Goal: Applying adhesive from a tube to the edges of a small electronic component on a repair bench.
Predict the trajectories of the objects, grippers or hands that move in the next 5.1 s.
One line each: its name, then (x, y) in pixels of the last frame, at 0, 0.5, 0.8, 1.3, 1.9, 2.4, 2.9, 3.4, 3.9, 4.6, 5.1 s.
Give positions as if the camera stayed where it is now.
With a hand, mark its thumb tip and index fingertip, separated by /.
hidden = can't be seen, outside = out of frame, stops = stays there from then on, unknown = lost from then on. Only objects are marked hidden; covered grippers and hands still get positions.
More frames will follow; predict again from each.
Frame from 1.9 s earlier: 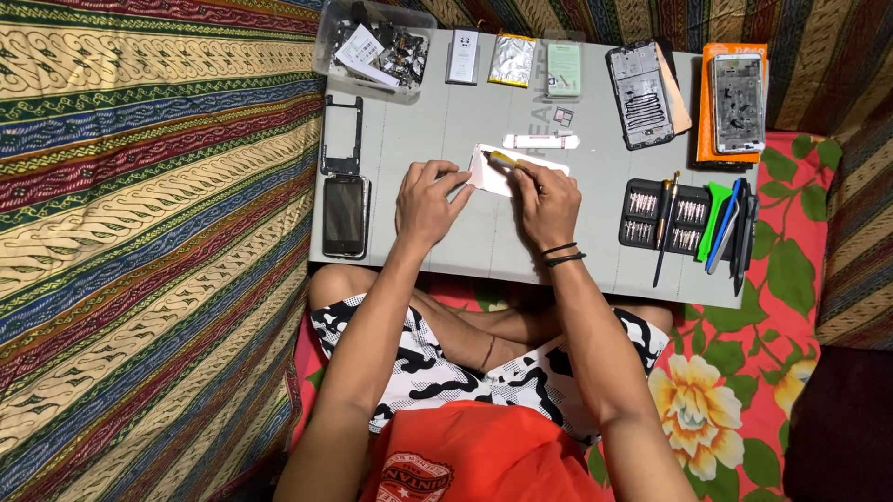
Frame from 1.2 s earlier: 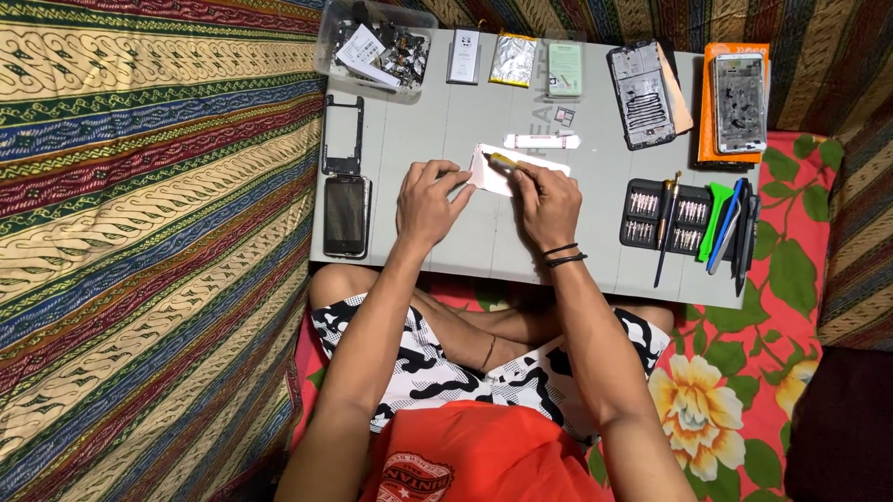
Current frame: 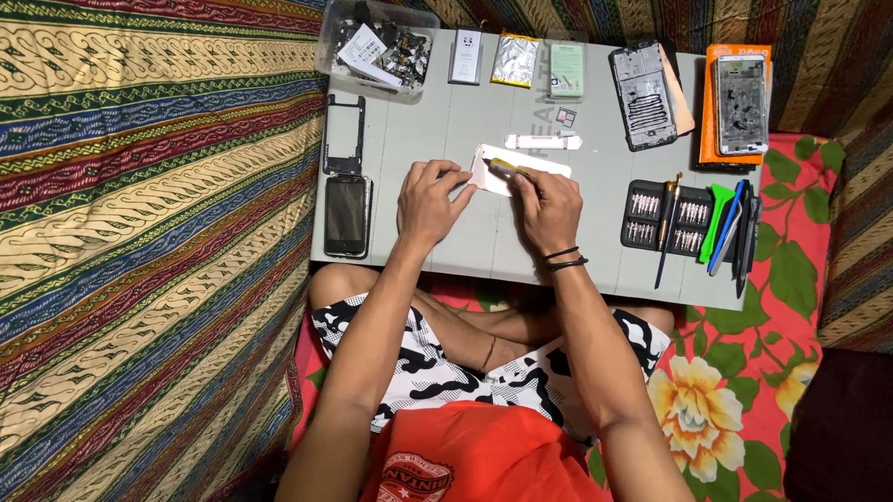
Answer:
yellow and grey adhesive tube: (512, 172) (513, 174) (512, 175) (511, 181) (510, 185) stops
right hand: (518, 176)/(520, 180) (519, 178)/(518, 181) (519, 179)/(519, 181) (518, 183)/(517, 187) (516, 187)/(516, 191) stops

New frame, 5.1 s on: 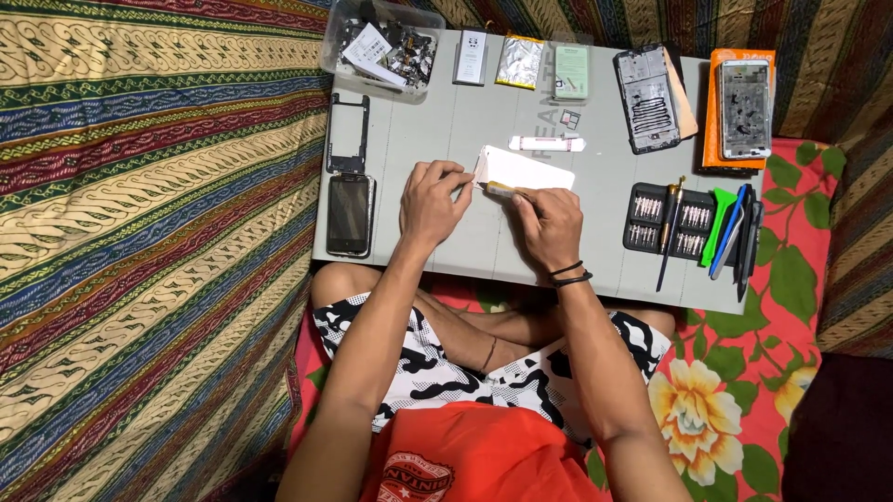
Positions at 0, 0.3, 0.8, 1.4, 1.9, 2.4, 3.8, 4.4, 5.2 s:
yellow and grey adhesive tube: (508, 192) (508, 193) (508, 193) (510, 192) (512, 189) (514, 186) (518, 178) (519, 175) (521, 170)
right hand: (516, 195)/(517, 199) (515, 196)/(517, 201) (515, 196)/(518, 202) (517, 194)/(520, 201) (519, 191)/(521, 196) (522, 189)/(522, 195) (527, 181)/(526, 191) (527, 177)/(527, 188) (529, 174)/(528, 183)

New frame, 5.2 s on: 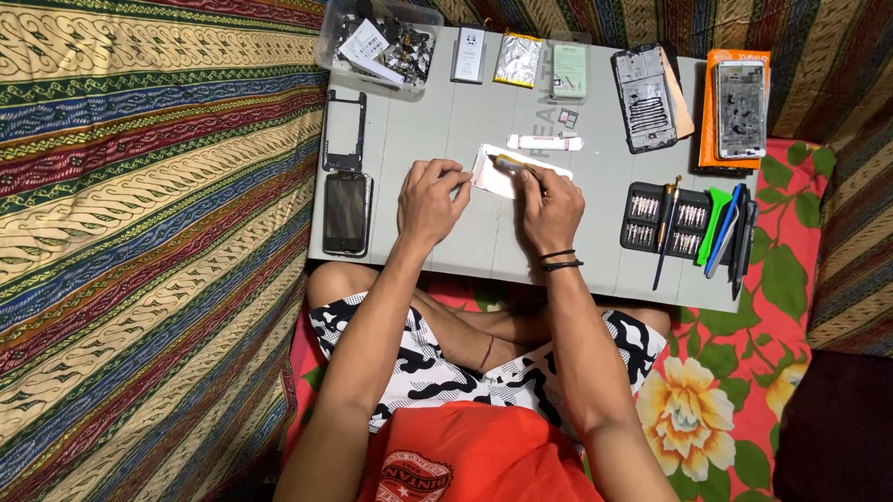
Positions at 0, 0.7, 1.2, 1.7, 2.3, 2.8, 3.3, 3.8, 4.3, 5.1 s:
right hand: (526, 171)/(525, 180) (527, 170)/(527, 176) (528, 168)/(527, 173) (529, 168)/(527, 175) (528, 171)/(526, 179) (527, 173)/(525, 181) (526, 176)/(525, 187) (524, 179)/(524, 192) stops

